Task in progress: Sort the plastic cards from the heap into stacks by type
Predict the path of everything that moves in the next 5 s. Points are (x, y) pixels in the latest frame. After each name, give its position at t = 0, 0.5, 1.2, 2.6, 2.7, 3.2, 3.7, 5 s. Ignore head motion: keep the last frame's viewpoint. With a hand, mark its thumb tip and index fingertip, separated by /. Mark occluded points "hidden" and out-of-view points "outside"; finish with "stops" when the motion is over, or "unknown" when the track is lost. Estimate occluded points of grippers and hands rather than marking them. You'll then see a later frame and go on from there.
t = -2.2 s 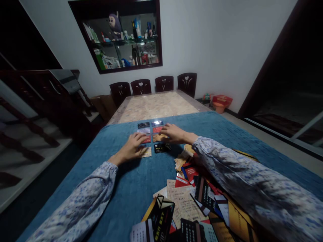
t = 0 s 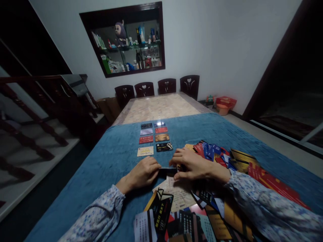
cream card with printed text: (167, 172) (166, 163) (166, 160) (161, 164) (161, 164) (159, 161) (160, 158) (144, 151)
left hand: (158, 169)/(162, 171) (155, 167)/(161, 166) (158, 168)/(161, 168) (153, 166)/(157, 162) (153, 166)/(157, 162) (150, 163)/(154, 157) (151, 164)/(155, 151) (139, 157)/(143, 148)
right hand: (174, 179)/(172, 169) (177, 165)/(175, 168) (172, 158)/(171, 159) (171, 163)/(165, 159) (170, 164)/(164, 159) (169, 164)/(162, 154) (168, 160)/(164, 153) (153, 156)/(153, 152)

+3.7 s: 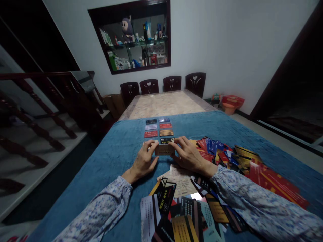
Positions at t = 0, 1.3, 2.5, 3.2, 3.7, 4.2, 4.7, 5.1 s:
cream card with printed text: (165, 149) (149, 144) stops
red card with pale lettering: hidden hidden hidden hidden (179, 158) (176, 157) (171, 155) (169, 153)
left hand: (156, 156)/(159, 143) (144, 150)/(148, 142) (148, 146)/(150, 141) (193, 171)/(201, 163) (173, 168)/(180, 158) (169, 165)/(174, 159) (166, 157)/(169, 158) (161, 156)/(168, 154)
right hand: (172, 152)/(168, 146) (157, 149)/(157, 145) (164, 139)/(161, 135) (183, 141)/(181, 140) (182, 151)/(178, 152) (183, 158)/(177, 156) (176, 153)/(174, 156) (180, 153)/(174, 152)

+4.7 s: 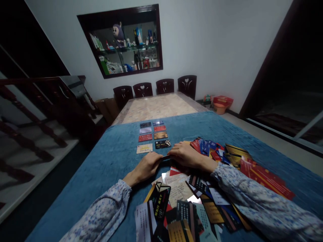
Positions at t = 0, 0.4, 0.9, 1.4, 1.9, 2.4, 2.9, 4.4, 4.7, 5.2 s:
red card with pale lettering: (166, 158) (164, 156) (164, 156) (164, 153) (163, 151) (159, 157) (157, 159) (156, 154) (154, 151) (145, 140)
left hand: (161, 161)/(165, 161) (156, 160)/(163, 157) (155, 160)/(160, 158) (158, 158)/(161, 157) (153, 153)/(157, 152) (152, 156)/(155, 156) (147, 159)/(150, 158) (149, 159)/(151, 147) (147, 157)/(150, 144) (140, 146)/(144, 137)
right hand: (171, 156)/(169, 158) (175, 155)/(169, 155) (173, 155)/(171, 156) (172, 154)/(170, 154) (169, 151)/(168, 151) (161, 154)/(160, 154) (168, 155)/(162, 155) (166, 155)/(161, 149) (164, 154)/(158, 146) (155, 145)/(151, 137)

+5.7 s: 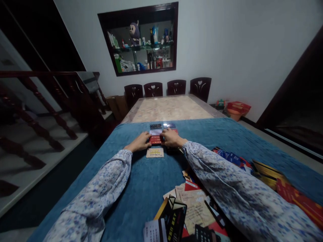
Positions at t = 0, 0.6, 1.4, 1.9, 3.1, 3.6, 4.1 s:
orange card with black stripe: hidden hidden hidden hidden (192, 165) (181, 171) (181, 175)
left hand: (151, 145)/(153, 139) (151, 145)/(153, 141) (150, 145)/(152, 142) (154, 145)/(157, 139) (178, 172)/(194, 165) (166, 172)/(176, 171) (167, 176)/(179, 170)
right hand: (162, 144)/(161, 138) (163, 144)/(162, 140) (163, 143)/(161, 140) (166, 142)/(163, 137) (196, 160)/(193, 161) (185, 166)/(183, 170) (185, 166)/(179, 168)

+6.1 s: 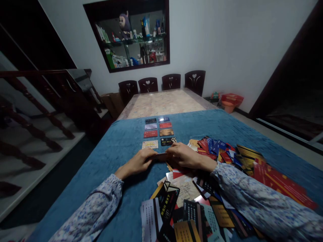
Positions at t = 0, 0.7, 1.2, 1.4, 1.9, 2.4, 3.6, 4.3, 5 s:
orange card with black stripe: (161, 158) (162, 157) (162, 159) (162, 158) (162, 156) (160, 153) (163, 147) (161, 144) (180, 128)
left hand: (153, 159)/(160, 159) (153, 159)/(159, 157) (152, 161)/(158, 161) (152, 160)/(159, 160) (153, 160)/(160, 153) (151, 157)/(157, 150) (156, 155)/(159, 140) (154, 151)/(159, 138) (173, 135)/(176, 127)
right hand: (176, 159)/(169, 158) (176, 159)/(168, 157) (177, 161)/(172, 161) (177, 161)/(172, 161) (173, 159)/(167, 156) (171, 156)/(164, 148) (170, 149)/(164, 140) (167, 151)/(162, 138) (186, 133)/(182, 127)

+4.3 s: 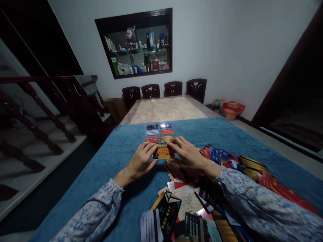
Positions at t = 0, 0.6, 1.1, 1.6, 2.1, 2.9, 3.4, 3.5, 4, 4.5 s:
orange card with black stripe: (164, 152) (182, 135) (184, 134) (184, 137) stops
red card with black stripe: hidden (192, 170) (192, 170) (192, 170) (192, 170) (192, 170) (192, 170) (192, 170) (189, 171) (183, 168)
left hand: (156, 158)/(161, 145) (176, 142)/(178, 135) (179, 139)/(179, 136) (179, 142)/(178, 140) (179, 142)/(179, 140) (179, 142)/(181, 140) (186, 162)/(197, 160) (185, 168)/(200, 166) (172, 172)/(190, 168) (171, 168)/(179, 167)
right hand: (169, 159)/(165, 145) (188, 141)/(185, 134) (189, 139)/(189, 136) (188, 143)/(187, 138) (188, 142)/(186, 136) (187, 141)/(186, 136) (190, 145)/(186, 139) (191, 148)/(186, 144) (188, 163)/(184, 163) (189, 172)/(184, 167)

